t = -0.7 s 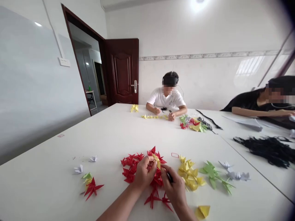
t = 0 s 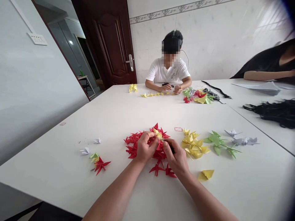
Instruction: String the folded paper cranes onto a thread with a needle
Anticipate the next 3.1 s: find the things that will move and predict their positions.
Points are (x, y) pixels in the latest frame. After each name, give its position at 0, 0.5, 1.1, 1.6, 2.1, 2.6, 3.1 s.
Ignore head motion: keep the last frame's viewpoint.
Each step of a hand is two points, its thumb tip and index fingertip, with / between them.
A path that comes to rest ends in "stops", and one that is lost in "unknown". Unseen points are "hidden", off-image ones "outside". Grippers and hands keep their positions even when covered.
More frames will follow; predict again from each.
yellow paper crane: (158, 134) (159, 134) (159, 135) (158, 134) (159, 136) (172, 147) (181, 158)
black thread snips: (171, 148) (170, 147) (170, 147) (170, 147) (170, 146) (195, 139) (233, 191)
left hand: (158, 138)/(157, 136) (157, 139)/(158, 136) (158, 139)/(159, 137) (158, 139)/(159, 137) (157, 139)/(158, 136) (168, 148)/(170, 148) (180, 161)/(183, 162)
right hand: (164, 143)/(163, 142) (164, 142)/(162, 141) (164, 142)/(162, 140) (164, 143)/(162, 140) (164, 143)/(163, 140) (189, 135)/(188, 130) (215, 181)/(214, 174)

